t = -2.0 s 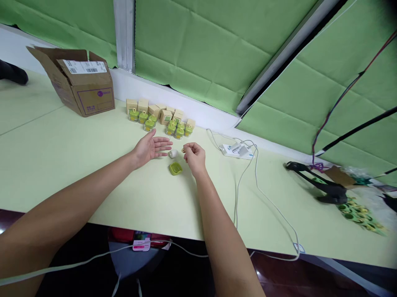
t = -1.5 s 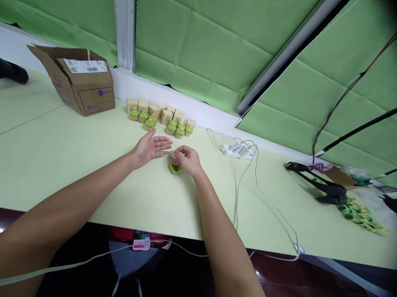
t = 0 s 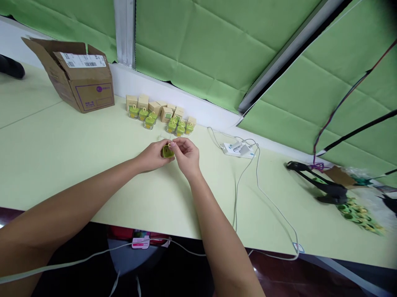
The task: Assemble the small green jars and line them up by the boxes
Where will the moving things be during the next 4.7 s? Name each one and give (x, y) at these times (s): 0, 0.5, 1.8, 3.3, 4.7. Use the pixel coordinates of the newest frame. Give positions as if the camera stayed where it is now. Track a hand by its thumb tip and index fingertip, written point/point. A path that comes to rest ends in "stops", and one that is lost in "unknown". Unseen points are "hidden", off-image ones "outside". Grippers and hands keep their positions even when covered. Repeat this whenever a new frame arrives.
left hand: (175, 157)/(175, 149) (172, 153)/(172, 146) (168, 151)/(168, 144) (163, 156)/(167, 152) (173, 161)/(171, 155)
right hand: (172, 143)/(174, 142) (172, 145)/(173, 146) (170, 150)/(172, 151) (167, 153)/(160, 155) (167, 154)/(172, 149)

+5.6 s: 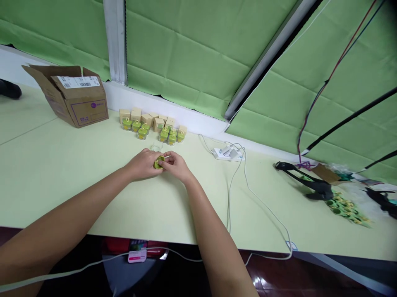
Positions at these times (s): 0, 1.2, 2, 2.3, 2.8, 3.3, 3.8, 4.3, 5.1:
green jar lid: (159, 163) (163, 156) (168, 153) (167, 155) (161, 153) (155, 151) (154, 155) (153, 156) (152, 160)
white jar insert: hidden hidden hidden hidden hidden (168, 155) (163, 153) (158, 155) (156, 159)
left hand: (163, 168)/(159, 166) (163, 157)/(163, 157) (156, 155)/(160, 144) (166, 163)/(170, 148) (166, 160)/(166, 148) (159, 157)/(159, 147) (156, 159)/(161, 148) (156, 160)/(159, 153) (155, 164)/(160, 158)
right hand: (159, 163)/(162, 158) (161, 158)/(161, 153) (166, 152)/(165, 150) (164, 153)/(163, 152) (164, 152)/(164, 152) (163, 159)/(167, 151) (160, 156)/(164, 148) (156, 159)/(159, 151) (155, 162)/(154, 154)

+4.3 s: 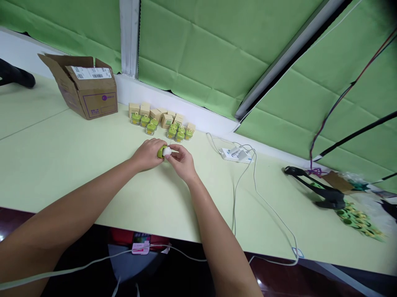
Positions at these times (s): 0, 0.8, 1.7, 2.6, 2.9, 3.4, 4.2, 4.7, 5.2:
right hand: (165, 155)/(168, 147) (163, 158)/(163, 150) (163, 159)/(164, 152) (164, 156)/(168, 149) (167, 154)/(166, 150) (164, 154)/(167, 149) (171, 151)/(170, 147) (173, 154)/(173, 148) (171, 154)/(171, 153)

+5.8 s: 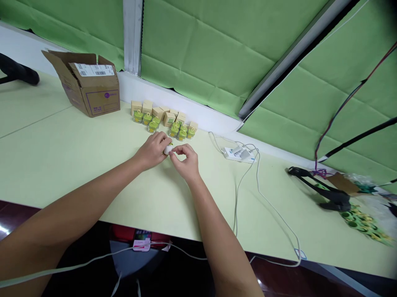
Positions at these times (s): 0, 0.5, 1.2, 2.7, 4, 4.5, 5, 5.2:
green jar lid: (169, 144) (170, 142) (176, 145) (187, 147) (177, 148) (173, 151) (170, 154) (168, 154)
white jar insert: (168, 149) (169, 148) (169, 144) (182, 146) (172, 150) hidden hidden hidden
clear jar base: hidden hidden hidden (169, 145) (170, 151) (169, 154) (161, 152) (158, 152)
left hand: (168, 149)/(171, 147) (165, 148)/(172, 145) (176, 152)/(175, 139) (170, 154)/(169, 146) (173, 157)/(174, 147) (172, 157)/(175, 148) (172, 159)/(175, 150) (171, 159)/(174, 153)
right hand: (172, 153)/(173, 153) (180, 148)/(181, 150) (185, 144)/(183, 143) (191, 145)/(188, 147) (184, 145)/(182, 149) (180, 147)/(179, 151) (175, 149)/(174, 152) (172, 150)/(171, 153)

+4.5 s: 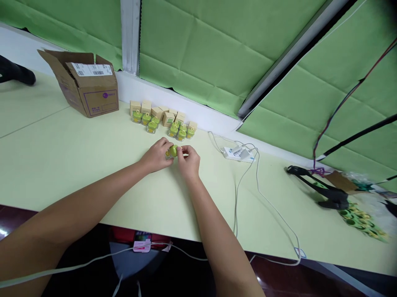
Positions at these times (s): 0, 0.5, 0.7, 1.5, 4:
green jar lid: (172, 151) (169, 154) (168, 155) (147, 147) (140, 121)
clear jar base: (168, 154) (161, 153) (158, 153) (146, 151) (140, 126)
left hand: (171, 158)/(175, 148) (171, 160)/(174, 150) (171, 159)/(173, 153) (182, 179)/(182, 181) (175, 170)/(167, 172)
right hand: (179, 147)/(178, 151) (174, 150)/(174, 153) (172, 150)/(171, 153) (151, 143)/(151, 147) (142, 229)/(139, 222)

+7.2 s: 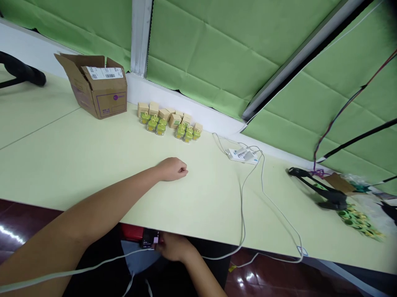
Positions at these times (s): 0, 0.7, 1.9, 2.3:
small green-lidded jar: (187, 136) (189, 137) (174, 152) (173, 151)
left hand: (186, 173)/(177, 173) (185, 168)/(177, 170) (213, 197)/(205, 193) (217, 201)/(205, 198)
right hand: (154, 258)/(153, 245) (190, 134)/(191, 132) (178, 148)/(175, 149) (177, 149)/(174, 150)

